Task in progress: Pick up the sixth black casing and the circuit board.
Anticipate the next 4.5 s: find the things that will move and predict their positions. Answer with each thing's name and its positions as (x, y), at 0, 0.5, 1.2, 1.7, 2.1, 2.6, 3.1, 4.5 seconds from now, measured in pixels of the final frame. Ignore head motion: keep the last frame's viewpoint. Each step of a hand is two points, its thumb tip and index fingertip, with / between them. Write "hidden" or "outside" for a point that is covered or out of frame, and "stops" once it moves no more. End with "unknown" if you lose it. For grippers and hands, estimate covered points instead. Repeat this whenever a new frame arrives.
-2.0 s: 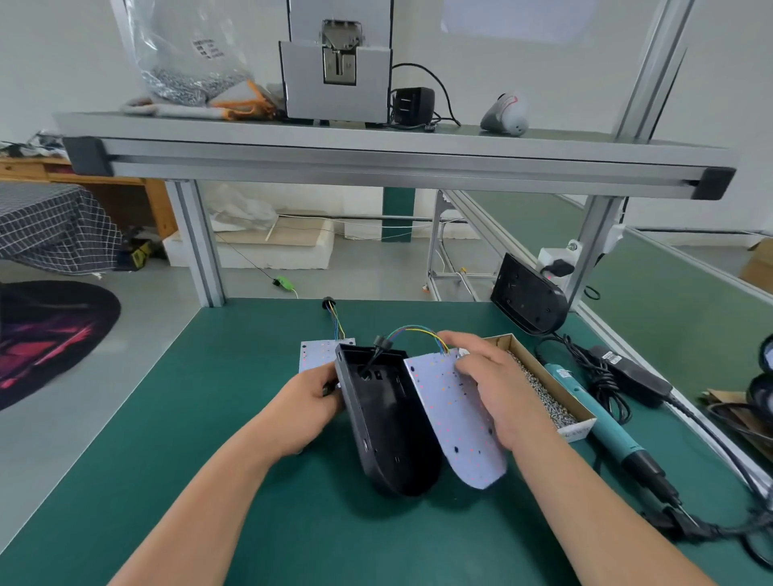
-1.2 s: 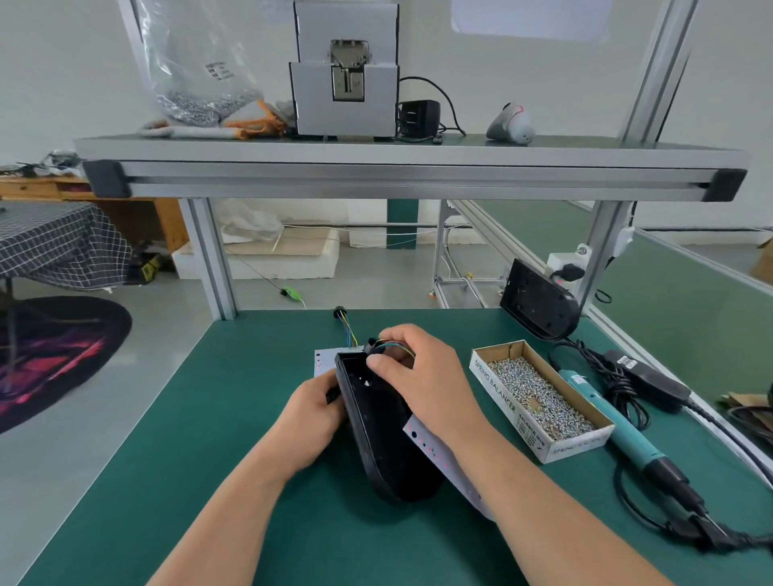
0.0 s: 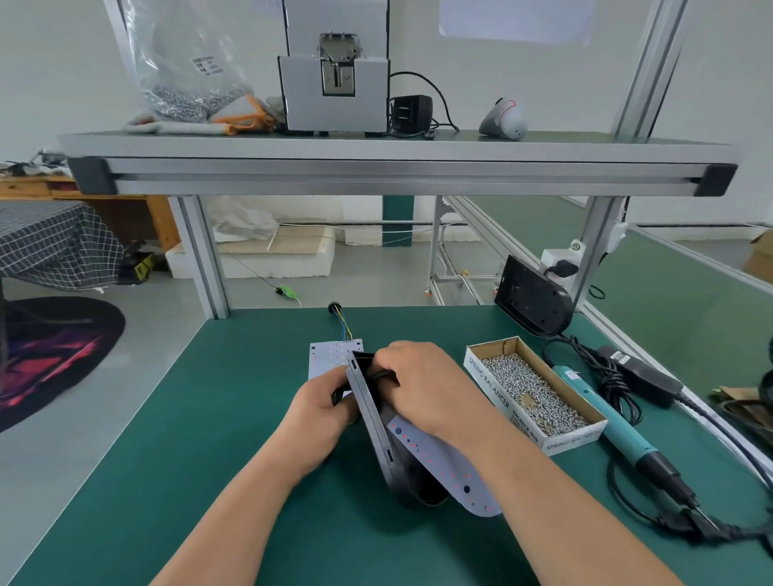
black plastic casing: (389, 435) (388, 435) (390, 435) (393, 435) (390, 425) (390, 421) (390, 431) (404, 426)
white LED circuit board with cable: (444, 464) (444, 465) (446, 464) (458, 474) (461, 465) (469, 447) (432, 433) (405, 428)
left hand: (358, 399)/(376, 385) (352, 400)/(376, 383) (357, 398)/(382, 386) (360, 402)/(389, 385) (359, 394)/(383, 377) (354, 396)/(381, 380) (365, 398)/(383, 371) (372, 379)/(361, 344)
right hand: (382, 378)/(374, 380) (378, 378)/(375, 378) (369, 382)/(368, 381) (390, 389)/(360, 384) (402, 377)/(398, 357) (443, 393)/(457, 401) (429, 377)/(425, 384) (421, 378)/(437, 330)

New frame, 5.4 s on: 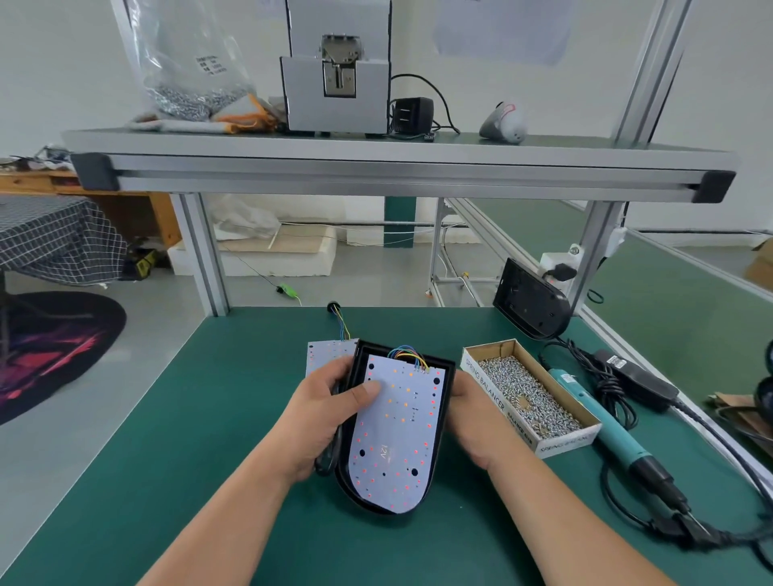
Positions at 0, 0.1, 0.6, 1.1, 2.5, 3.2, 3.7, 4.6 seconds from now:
black plastic casing: (395, 426) (394, 427) (398, 427) (386, 416) (393, 423) (383, 422) (394, 421) (438, 403)
white LED circuit board with cable: (395, 431) (394, 432) (400, 431) (387, 419) (392, 425) (383, 425) (394, 424) (434, 407)
left hand: (377, 384)/(379, 366) (375, 385)/(379, 370) (378, 380)/(380, 365) (364, 373)/(362, 360) (373, 380)/(376, 364) (370, 380)/(369, 369) (369, 366)/(376, 364) (357, 396)/(344, 389)
right hand: (418, 395)/(390, 377) (415, 397)/(390, 380) (419, 397)/(395, 389) (439, 357)/(421, 343) (413, 408)/(386, 389) (435, 352)/(422, 341) (412, 375)/(412, 360) (444, 365)/(443, 354)

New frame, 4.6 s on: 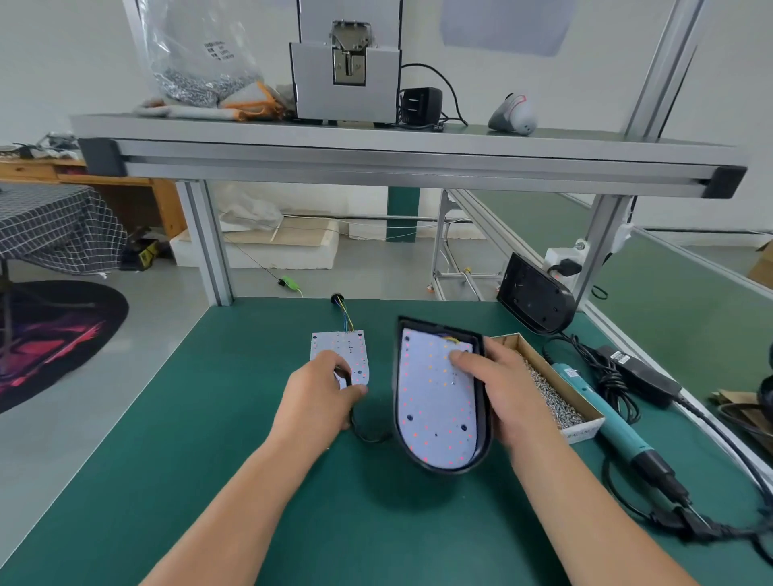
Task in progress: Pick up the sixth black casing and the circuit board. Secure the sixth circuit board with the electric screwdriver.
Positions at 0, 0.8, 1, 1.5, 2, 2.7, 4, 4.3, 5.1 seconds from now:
black plastic casing: (442, 395) (423, 442) (426, 441) (414, 439) (429, 443) (421, 440) stops
white LED circuit board with cable: (437, 399) (420, 446) (423, 444) (412, 442) (423, 450) stops
teal electric screwdriver: (620, 431) (620, 431) (620, 431) (620, 431) (624, 425) (639, 386) (655, 379) (654, 386) (563, 347)
handful of small screws: hidden hidden hidden hidden hidden hidden (543, 376) (492, 364) (411, 399)
left hand: (361, 387)/(348, 379) (344, 364)/(330, 383) (364, 373)/(335, 347) (388, 395)/(377, 370) (423, 400)/(421, 387) (542, 395)/(532, 411) (538, 371)/(536, 388) (495, 348)/(500, 354) (407, 398)/(411, 400)
right hand: (449, 357)/(447, 347) (422, 395)/(437, 380) (429, 394)/(444, 382) (488, 340)/(487, 343) (601, 433)/(610, 413) (624, 379)/(605, 381) (636, 362)/(620, 359) (629, 355)/(623, 363) (551, 309)/(540, 308)

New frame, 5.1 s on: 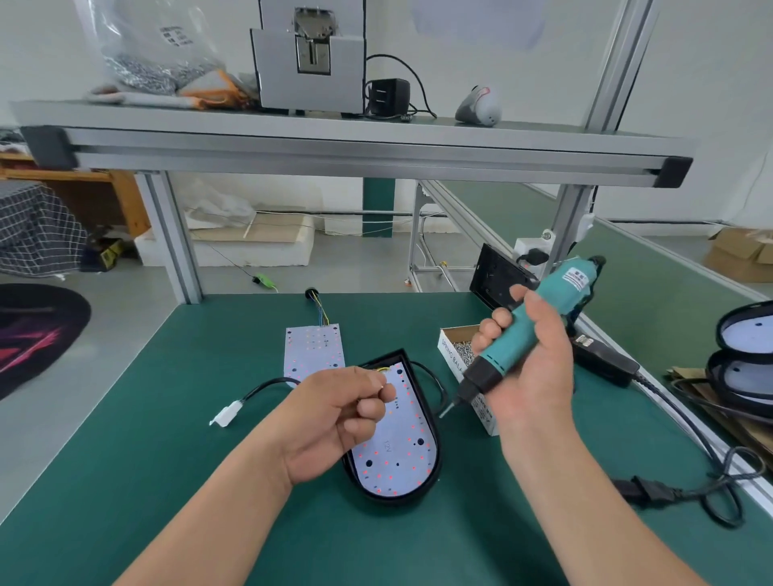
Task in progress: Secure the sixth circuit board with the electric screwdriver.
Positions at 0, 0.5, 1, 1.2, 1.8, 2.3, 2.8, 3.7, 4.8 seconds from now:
teal electric screwdriver: (527, 330) (527, 343) (523, 348) (522, 349) (518, 350) (520, 350) (513, 346) (510, 352) (466, 357)
handful of small screws: (385, 388) (407, 407) (418, 417) (417, 419) (418, 417) (415, 413) (412, 406) (413, 404) hidden
left hand: (381, 387)/(385, 389) (399, 412)/(411, 407) (409, 427)/(419, 418) (411, 430)/(420, 419) (412, 428)/(417, 419) (415, 424)/(412, 411) (400, 414)/(403, 405) (396, 406)/(407, 404) (397, 412)/(365, 415)
right hand: (517, 294)/(507, 294) (522, 302)/(509, 313) (510, 310)/(506, 320) (507, 310)/(503, 320) (512, 308)/(498, 323) (527, 310)/(504, 322) (507, 314)/(497, 329) (504, 317)/(493, 331) (441, 337)/(445, 334)

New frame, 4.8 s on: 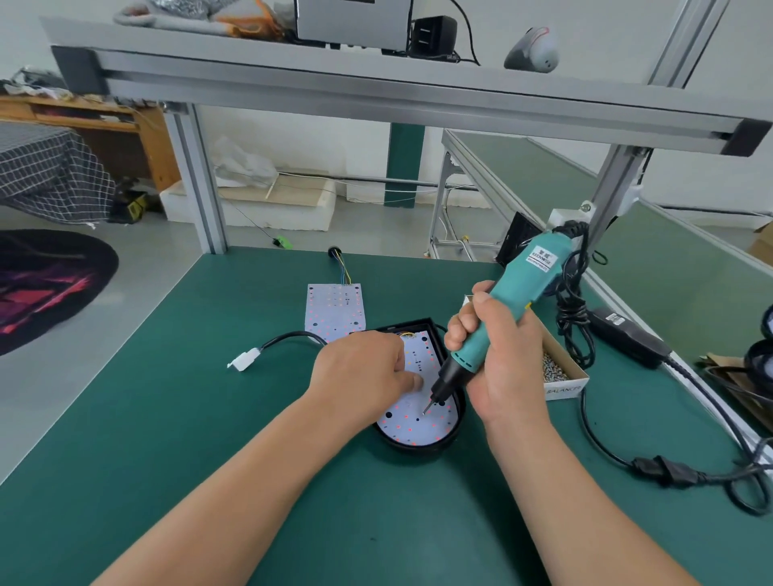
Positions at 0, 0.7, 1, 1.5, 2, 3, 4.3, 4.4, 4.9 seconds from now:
white LED circuit board with cable: (419, 394) (411, 410) (409, 409) (412, 387) stops
teal electric screwdriver: (501, 314) (458, 308) (434, 308) (527, 298) (541, 312) (559, 312) (549, 312) stops
handful of small screws: hidden hidden hidden hidden (396, 331) (445, 371) stops
left hand: (417, 371)/(385, 371) (403, 358)/(386, 372) (388, 352)/(385, 368) (405, 354)/(389, 363) (385, 334)/(401, 328) (438, 383)/(448, 369) stops
right hand: (471, 297)/(475, 295) (413, 324)/(415, 311) (393, 326)/(402, 330) (493, 282)/(489, 277) (525, 283)/(521, 284) (549, 279)/(544, 280) (536, 280)/(532, 281) stops

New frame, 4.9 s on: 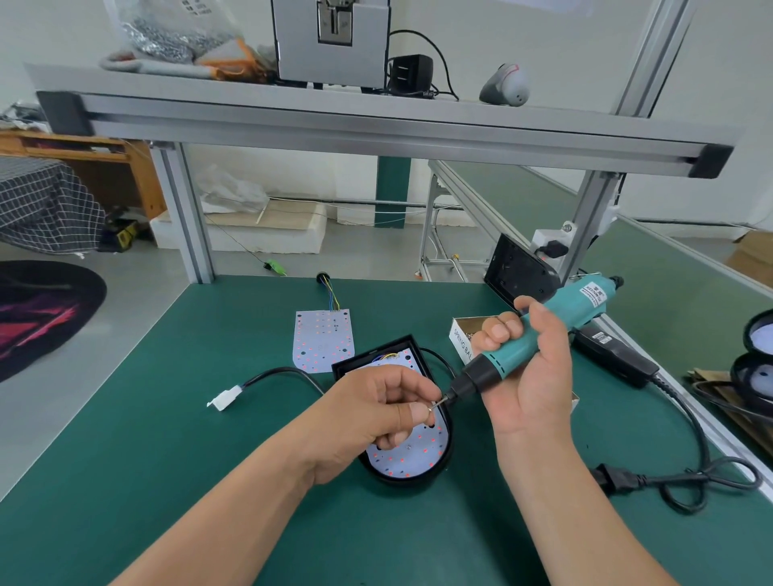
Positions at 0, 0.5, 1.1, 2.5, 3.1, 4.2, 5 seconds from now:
black plastic casing: (399, 411) (399, 411) (399, 411) (406, 434) (406, 435) (393, 427) (393, 427)
white LED circuit board with cable: (403, 422) (403, 422) (403, 422) (412, 437) (412, 438) (394, 431) (394, 431)
teal electric screwdriver: (534, 337) (525, 331) (521, 341) (514, 315) (474, 302) (535, 330) (530, 329)
handful of small screws: (434, 406) (429, 404) (430, 402) hidden hidden (372, 362) (414, 384)
left hand: (427, 415)/(436, 401) (420, 410)/(429, 400) (408, 392)/(426, 392) (416, 423)/(406, 440) (416, 423)/(410, 436) (367, 362)/(374, 341) (392, 386)/(406, 386)
right hand: (519, 305)/(515, 306) (507, 298)/(506, 304) (501, 309)/(500, 315) (487, 302)/(494, 305) (434, 306)/(441, 309) (526, 298)/(519, 300) (519, 300)/(513, 301)

